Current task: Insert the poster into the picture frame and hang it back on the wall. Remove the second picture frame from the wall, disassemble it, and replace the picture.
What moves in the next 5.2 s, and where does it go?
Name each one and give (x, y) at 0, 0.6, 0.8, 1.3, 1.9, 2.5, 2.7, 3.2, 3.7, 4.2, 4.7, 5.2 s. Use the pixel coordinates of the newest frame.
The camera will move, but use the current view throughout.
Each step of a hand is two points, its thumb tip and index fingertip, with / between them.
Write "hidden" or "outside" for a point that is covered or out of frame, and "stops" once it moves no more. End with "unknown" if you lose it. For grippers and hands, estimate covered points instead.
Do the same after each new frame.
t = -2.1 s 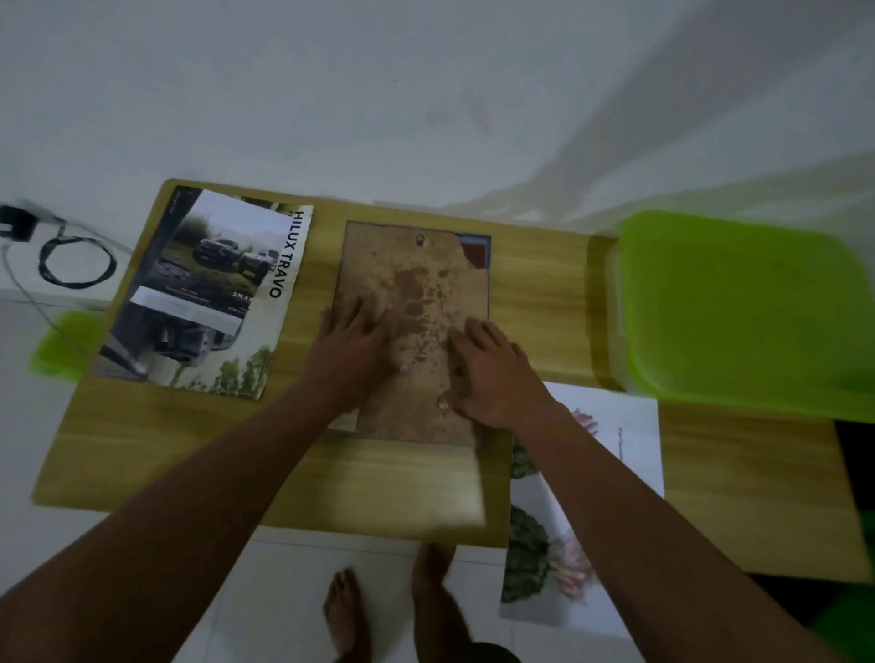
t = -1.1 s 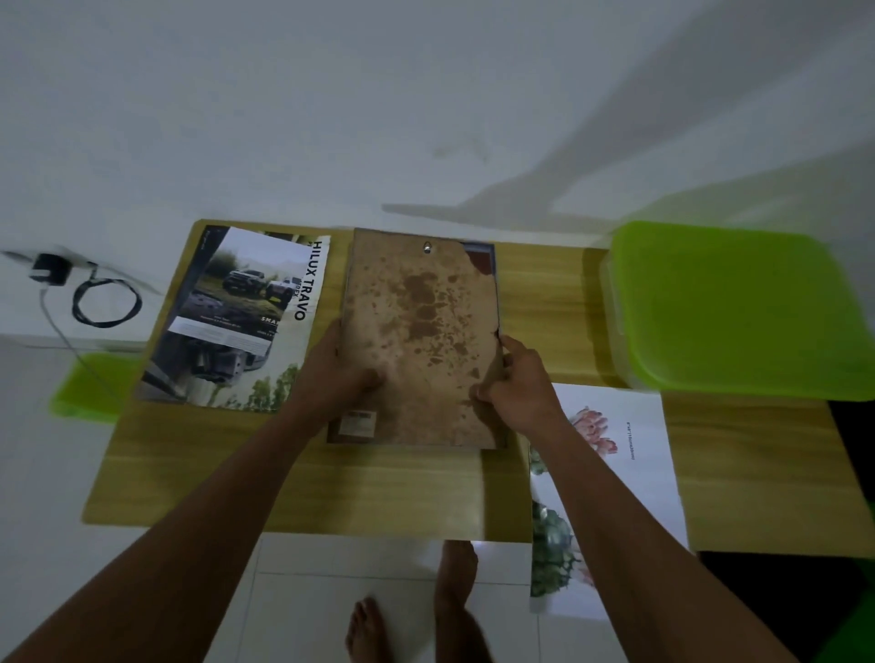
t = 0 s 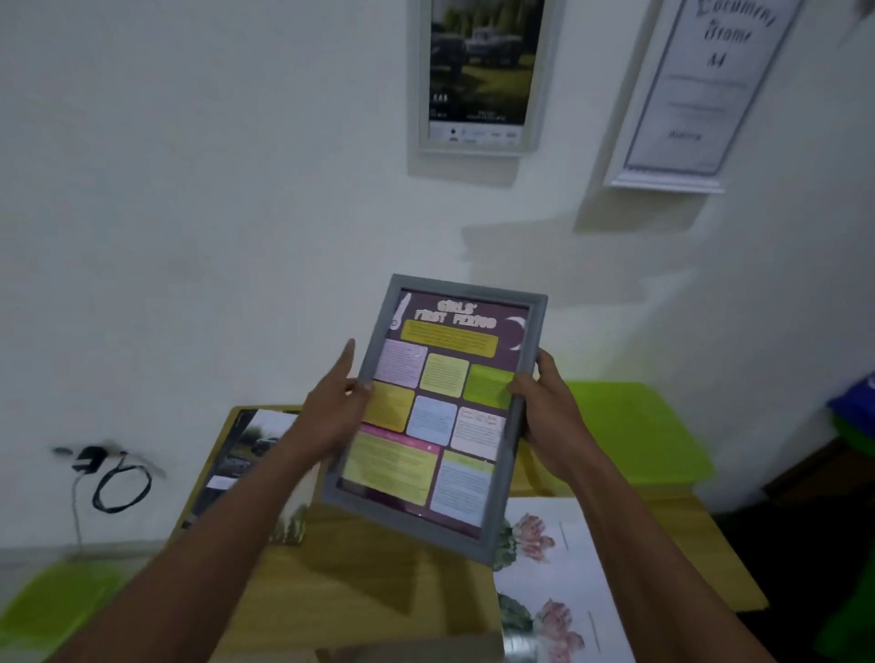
large gray frame with purple poster: (437, 410) (351, 273) (289, 193) (196, 38) (210, 4) (224, 12) (224, 11) (225, 9) (217, 6) (219, 7) (213, 8) (210, 3)
left hand: (373, 378)/(353, 333) (262, 277)/(220, 175) (187, 194)/(133, 69) (96, 9)/outside outside (144, 5)/outside (143, 6)/outside (144, 11)/outside outside (141, 4)/outside (138, 1)/outside outside
right hand: (512, 384)/(507, 352) (428, 242)/(442, 162) (365, 169)/(379, 79) (266, 22)/outside outside outside (285, 3)/outside (289, 3)/outside (289, 1)/outside outside outside outside

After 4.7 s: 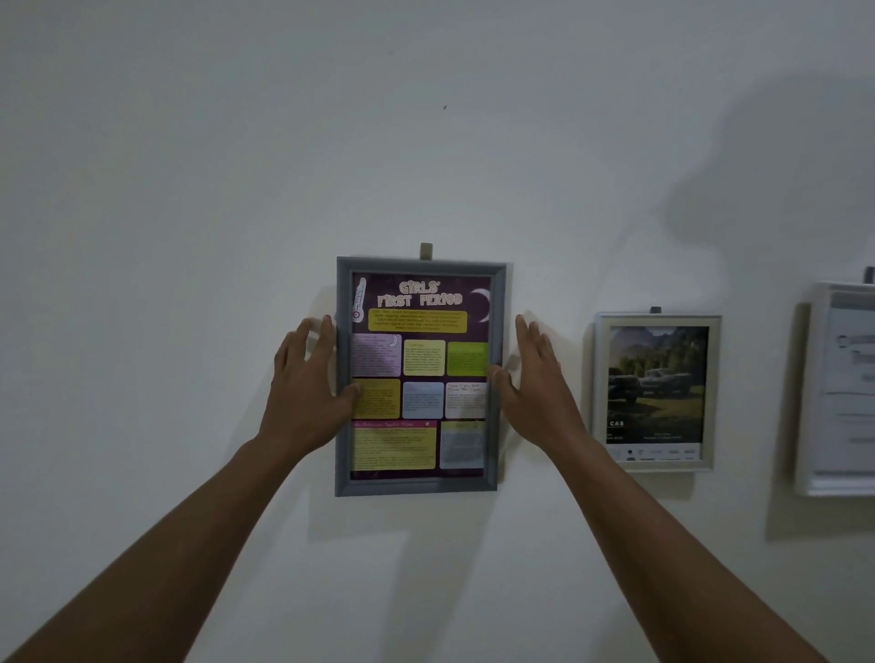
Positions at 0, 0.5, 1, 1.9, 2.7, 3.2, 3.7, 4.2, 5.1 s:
small white picture frame: (656, 392) (656, 392) (656, 392) (653, 392) (677, 540) outside outside outside outside
picture of trucks and mountains: (656, 392) (656, 392) (656, 392) (655, 392) (682, 541) outside outside hidden hidden
left hand: (364, 381)/(322, 314) (386, 376)/(344, 312) (537, 383)/(511, 346) (610, 419)/(603, 400) (609, 562)/(593, 493) outside outside outside outside
right hand: (495, 362)/(524, 315) (510, 377)/(532, 332) (623, 397)/(630, 377) (713, 418)/(707, 398) (763, 586)/(759, 506) outside outside outside outside

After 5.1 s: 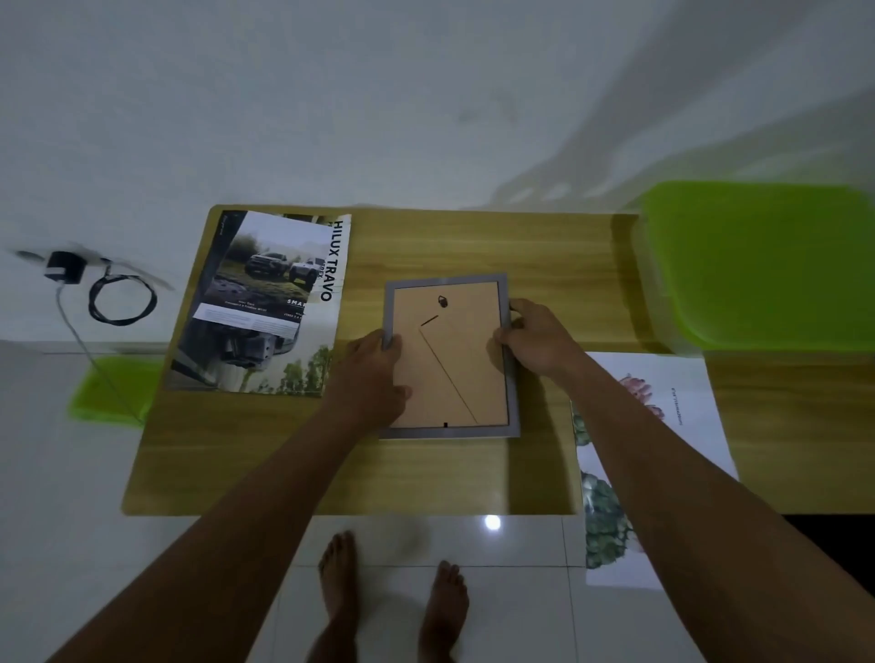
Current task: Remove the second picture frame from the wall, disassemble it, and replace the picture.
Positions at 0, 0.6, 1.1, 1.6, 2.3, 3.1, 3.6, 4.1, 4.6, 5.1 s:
brown backing board with stand: (447, 355) (445, 351) (446, 350) (447, 351) (444, 354) (492, 290) (554, 284) stops
left hand: (411, 385)/(394, 328) (410, 381)/(384, 324) (419, 426)/(381, 346) (418, 426)/(382, 347) (418, 427)/(380, 345) (431, 431)/(387, 340) (435, 417)/(389, 330) (430, 400)/(386, 329) (422, 401)/(385, 335) (421, 400)/(385, 338)
right hand: (500, 329)/(493, 313) (488, 350)/(496, 325) (453, 423)/(447, 414) (450, 422)/(446, 416) (449, 382)/(472, 350) (500, 303)/(523, 289) (565, 292)/(573, 288) (466, 360)/(499, 326) (457, 363)/(488, 331) (455, 363)/(477, 335)

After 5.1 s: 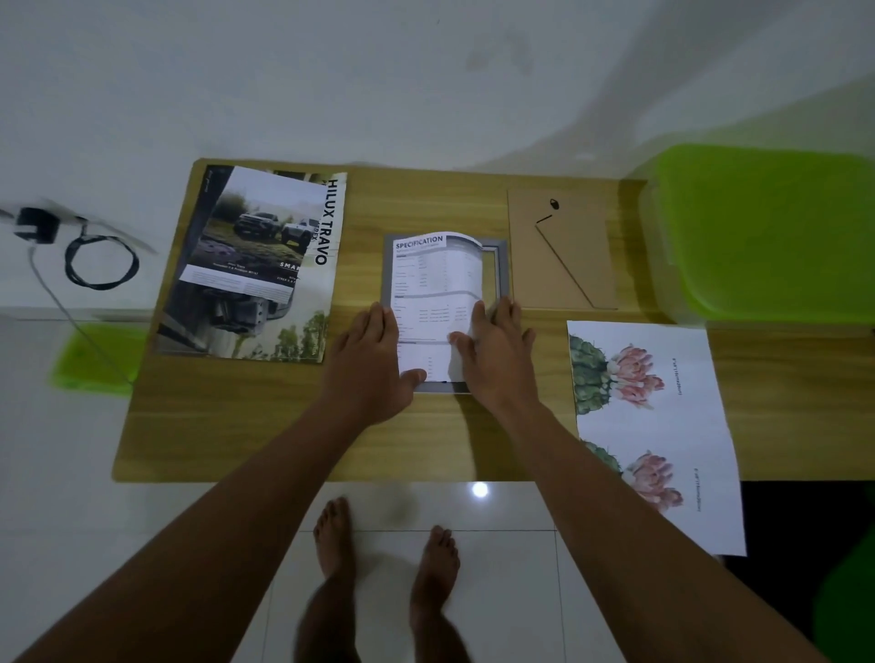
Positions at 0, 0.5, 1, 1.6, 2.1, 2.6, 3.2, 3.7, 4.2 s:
picture of trucks and mountains: (437, 308) (450, 303) (454, 285) (506, 277) (610, 401) (645, 409) (644, 411) (638, 400) (638, 400)
left hand: (424, 369)/(386, 304) (424, 369)/(386, 305) (409, 306)/(396, 277) (466, 277)/(426, 222) (568, 394)/(562, 335) (620, 409)/(600, 362) (620, 399)/(601, 363) (388, 291)/(350, 270) (223, 263)/(218, 251)
right hand: (459, 330)/(481, 303) (481, 306)/(485, 282) (494, 290)/(505, 263) (566, 243)/(535, 227) (654, 372)/(669, 335) (685, 402)/(688, 369) (667, 390)/(667, 364) (448, 285)/(458, 255) (272, 255)/(303, 248)

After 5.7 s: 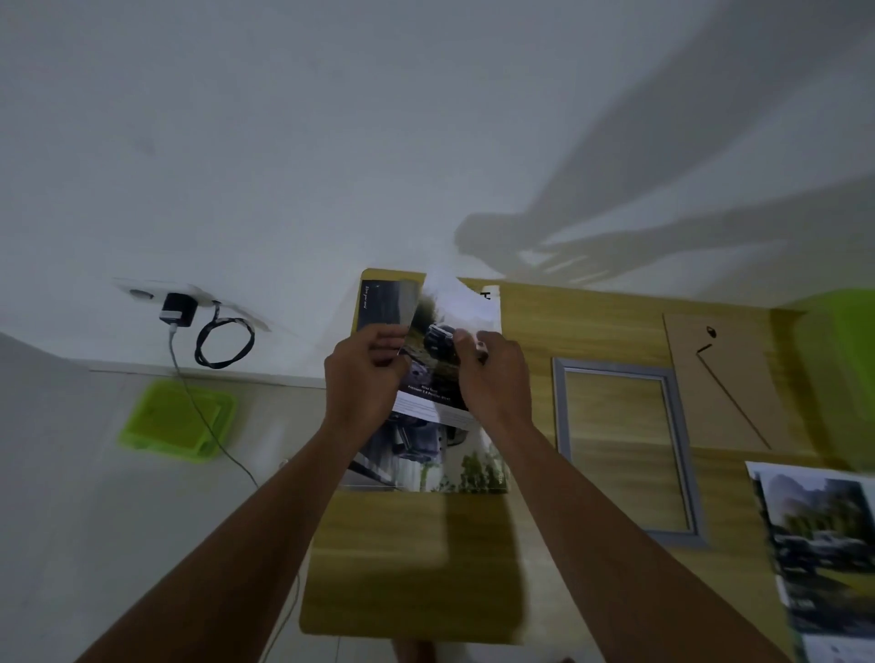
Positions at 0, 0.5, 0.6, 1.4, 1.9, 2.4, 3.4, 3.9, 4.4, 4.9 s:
brown backing board with stand: (726, 383) (726, 383) (726, 383) (726, 383) (726, 383) (726, 383) (726, 383) (730, 375) (695, 408) (624, 446)
picture of trucks under pale sky: (442, 350) (546, 345) (578, 373) (653, 451) (653, 454) (659, 456) (680, 461) (674, 467) (674, 467) hidden
left hand: (404, 360)/(405, 330) (523, 341)/(503, 307) (529, 356)/(503, 322) (608, 450)/(584, 399) (611, 459)/(584, 406) (613, 472)/(583, 407) (618, 474)/(583, 399) (630, 535)/(576, 426) (610, 546)/(567, 429) (599, 540)/(568, 429)
right hand: (460, 328)/(471, 334) (613, 315)/(594, 314) (653, 343)/(629, 337) (669, 436)/(683, 392) (655, 449)/(659, 411) (656, 458)/(659, 410) (671, 440)/(676, 397) (732, 378)/(749, 372) (709, 412)/(729, 404) (641, 459)/(652, 437)

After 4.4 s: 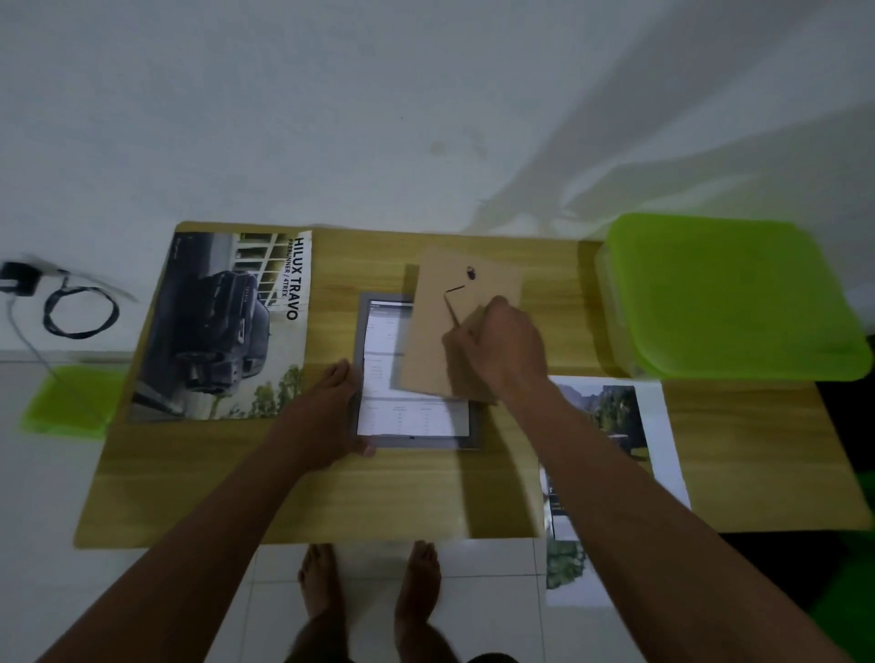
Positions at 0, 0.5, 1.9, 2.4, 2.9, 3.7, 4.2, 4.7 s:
small white picture frame: (417, 369) (414, 369) (418, 370) (418, 370) (418, 368) (417, 346) (432, 299) (456, 309)
brown backing board with stand: (461, 325) (415, 370) (417, 370) (418, 370) (418, 369) (417, 347) (436, 305) hidden
picture of trucks under pale sky: (390, 376) hidden hidden hidden hidden hidden hidden (459, 304)
left hand: (380, 453)/(353, 354) (371, 449)/(351, 354) (370, 445)/(354, 355) (371, 449)/(355, 357) (382, 410)/(353, 382) (392, 384)/(365, 339) (401, 354)/(381, 258) (478, 381)/(457, 306)
right hand: (463, 325)/(487, 319) (424, 377)/(438, 358) (408, 430)/(424, 375) (407, 427)/(422, 370) (440, 397)/(474, 367) (448, 383)/(479, 343) (451, 277)/(449, 285) (516, 285)/(508, 252)

